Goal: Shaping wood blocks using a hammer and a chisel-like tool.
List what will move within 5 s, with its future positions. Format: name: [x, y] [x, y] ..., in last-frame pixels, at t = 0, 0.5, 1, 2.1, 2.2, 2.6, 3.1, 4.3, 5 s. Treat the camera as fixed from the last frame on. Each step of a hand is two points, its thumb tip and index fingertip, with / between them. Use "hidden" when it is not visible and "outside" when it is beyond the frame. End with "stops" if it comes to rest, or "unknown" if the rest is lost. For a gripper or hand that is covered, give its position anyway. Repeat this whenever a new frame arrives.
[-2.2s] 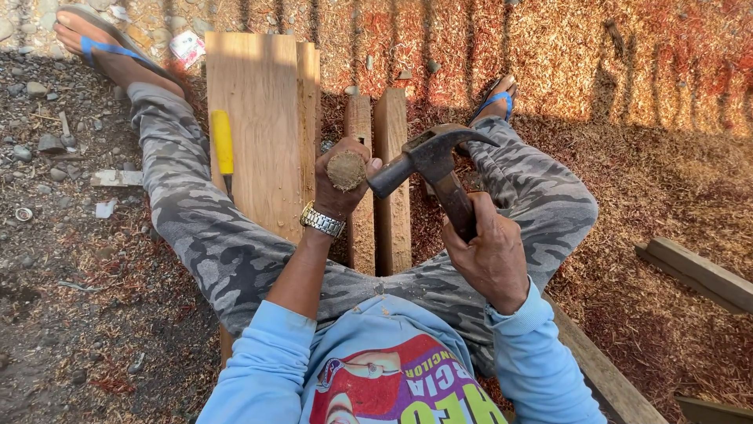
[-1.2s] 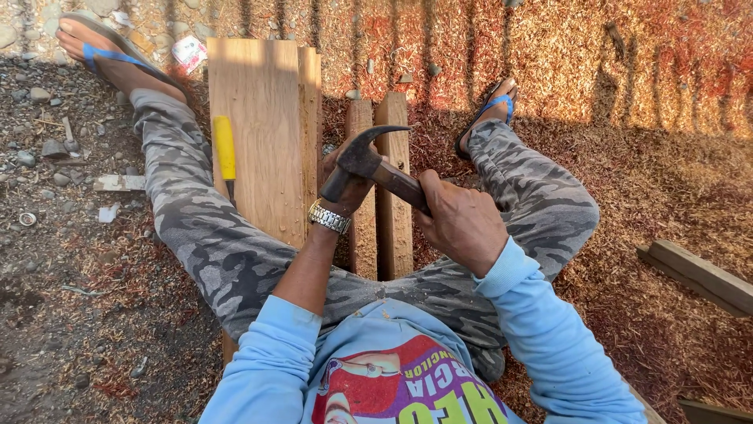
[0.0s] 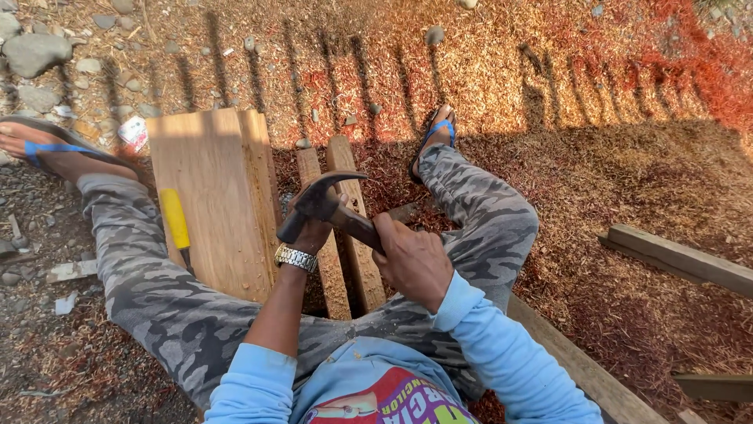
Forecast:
claw hammer: [340, 216] [349, 207] [367, 202] [380, 214] [376, 213] [339, 198] [339, 195] [365, 192] [403, 173]
wooden-handled chisel: hidden [304, 202] [294, 153] [306, 187] [307, 187] hidden hidden [297, 184] [319, 169]
left hand: [348, 196]/[334, 186] [344, 197]/[333, 182] [329, 161]/[317, 156] [337, 184]/[322, 179] [338, 184]/[323, 177] [337, 188]/[322, 168] [345, 187]/[338, 172] [321, 189]/[318, 178] [344, 179]/[326, 154]
right hand: [376, 251]/[383, 231] [381, 246]/[388, 226] [387, 244]/[394, 227] [384, 248]/[395, 233] [382, 247]/[393, 232] [369, 231]/[378, 213] [370, 231]/[383, 213] [379, 231]/[387, 208] [379, 201]/[394, 184]

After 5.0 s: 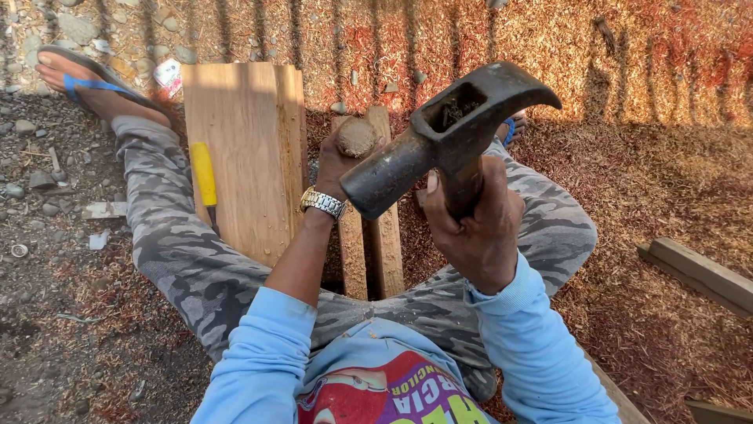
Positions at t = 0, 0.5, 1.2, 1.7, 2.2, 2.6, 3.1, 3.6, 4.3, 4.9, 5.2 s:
claw hammer: [459, 159] [440, 142] [391, 158] [384, 161] [463, 214] [565, 212] [584, 228] [569, 219] [562, 217] stops
wooden-handled chisel: [355, 138] [358, 146] [360, 157] [356, 159] [361, 193] [392, 277] [338, 133] [357, 139] [377, 136] [386, 127] [388, 125]
left hand: [380, 152]/[364, 122] [377, 155]/[369, 131] [378, 159]/[370, 136] [376, 170]/[368, 154] [388, 197]/[373, 183] [412, 267]/[394, 255] [373, 143]/[340, 113] [400, 156]/[384, 135] [405, 153]/[387, 118] [412, 147]/[397, 117] [413, 144]/[397, 114]
right hand: [426, 186]/[448, 170] [421, 188]/[445, 158] [411, 193]/[427, 173] [404, 205]/[417, 189] [448, 248]/[461, 236] [520, 240]/[531, 228] [543, 243]/[553, 231] [533, 234]/[542, 225] [527, 235]/[536, 226] stops

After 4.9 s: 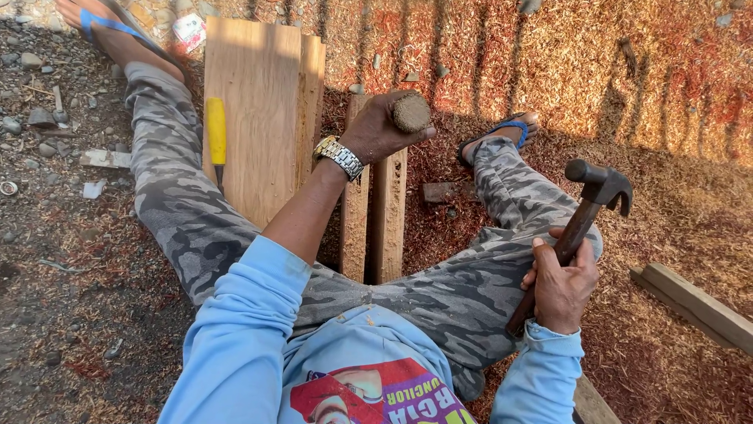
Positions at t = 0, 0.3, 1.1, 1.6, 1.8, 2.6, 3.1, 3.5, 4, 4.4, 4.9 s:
claw hammer: [578, 225] [578, 226] [577, 224] [576, 223] [577, 224] [549, 190] [444, 146] [421, 155] [406, 158] [407, 158] [402, 162]
wooden-handled chisel: [411, 114] [413, 112] [414, 108] [414, 103] [412, 100] [417, 120] [409, 132] hidden hidden hidden [377, 163]
left hand: [435, 137]/[423, 106] [436, 134]/[423, 103] [437, 130]/[422, 95] [435, 126]/[422, 98] [432, 122]/[422, 88] [433, 142]/[431, 103] [423, 146]/[429, 107] [418, 149]/[417, 132] [411, 145]/[403, 130] [402, 156]/[403, 129] [407, 177]/[411, 158]
right hand: [540, 240]/[549, 234] [539, 240]/[549, 232] [538, 239]/[549, 232] [538, 240]/[548, 232] [538, 239]/[548, 233] [510, 215]/[526, 201] [443, 185]/[460, 167] [436, 194]/[452, 174] [425, 201]/[440, 180] [425, 198]/[441, 180] [418, 206]/[431, 194]

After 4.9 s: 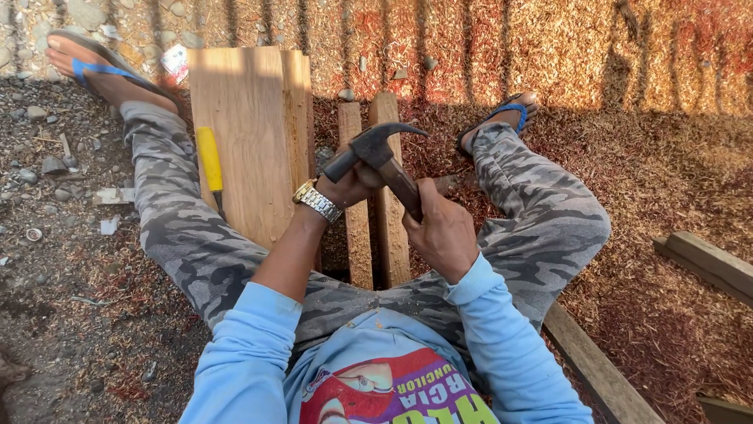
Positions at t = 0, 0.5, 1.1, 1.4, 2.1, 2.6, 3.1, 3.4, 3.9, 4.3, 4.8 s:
claw hammer: [389, 170] [476, 190] [479, 220] [484, 220] [489, 225] [487, 223] [481, 221] [479, 221] [478, 219] stops
wooden-handled chisel: [366, 172] [377, 138] [384, 164] [357, 153] [381, 174] [385, 136] [392, 124] [395, 127] [396, 127] [395, 123] [399, 128]
left hand: [398, 183]/[400, 163] [408, 153]/[390, 139] [410, 176]/[396, 150] [409, 169]/[396, 149] [409, 193]/[397, 161] [411, 165]/[397, 130] [418, 149]/[404, 125] stops
right hand: [410, 212]/[422, 199] [454, 220]/[469, 214] [457, 243]/[473, 238] [460, 243]/[475, 237] [462, 251]/[474, 244] [460, 253]/[471, 243] [457, 251]/[467, 242] [455, 252]/[466, 244] stops

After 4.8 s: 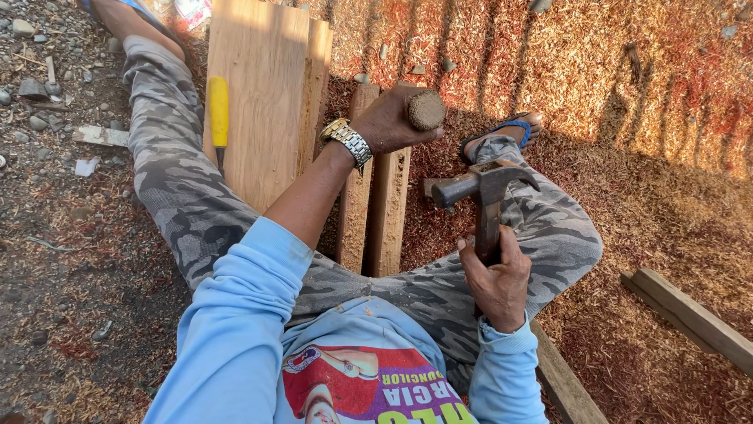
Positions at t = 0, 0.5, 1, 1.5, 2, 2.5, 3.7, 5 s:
claw hammer: [489, 212] [497, 176] [463, 154] [428, 136] [411, 143] [402, 159] [475, 199] [432, 149]
wooden-handled chisel: [426, 112] [417, 122] [413, 112] [391, 126] [373, 138] hidden [405, 122] [391, 136]
left hand: [443, 139]/[435, 108] [432, 149]/[433, 115] [426, 141]/[435, 114] [418, 138]/[417, 120] [402, 147]/[401, 122] [394, 151]/[397, 129] [431, 142]/[414, 129] [412, 149]/[417, 129]
right hand: [462, 240]/[475, 234] [464, 206]/[482, 200] [447, 193]/[460, 183] [439, 188]/[457, 171] [433, 193]/[450, 174] [426, 198]/[441, 180] [453, 225]/[467, 220] [435, 196]/[451, 183]

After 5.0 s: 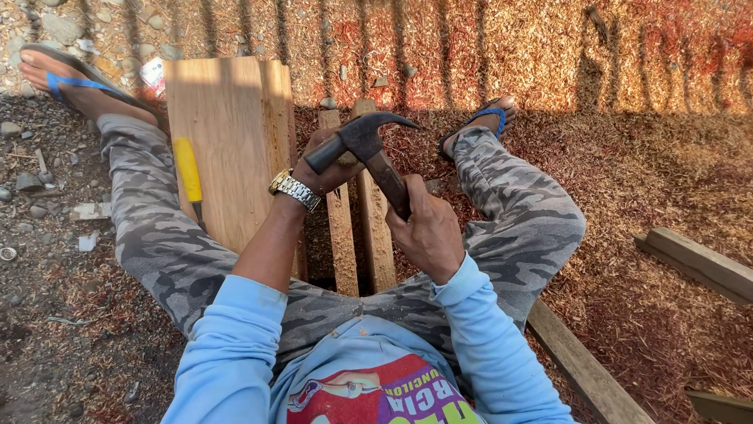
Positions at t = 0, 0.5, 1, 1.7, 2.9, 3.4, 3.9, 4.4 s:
claw hammer: [378, 164] [368, 174] [404, 200] [424, 186] [440, 180] [401, 165] [368, 166] [365, 179]
wooden-handled chisel: [346, 157] [342, 156] [338, 156] [348, 113] [364, 132] [352, 141] hidden hidden
left hand: [370, 164]/[369, 144] [357, 166]/[358, 147] [351, 177]/[342, 141] [386, 139]/[371, 123] [386, 150]/[375, 132] [379, 170]/[372, 145] [369, 165]/[368, 144] [367, 173]/[365, 157]
right hand: [392, 207]/[403, 192] [381, 215]/[392, 192] [385, 210]/[401, 197] [412, 221]/[427, 212] [422, 219]/[439, 213] [403, 202]/[414, 193] [395, 212]/[405, 195] [393, 213]/[401, 191]

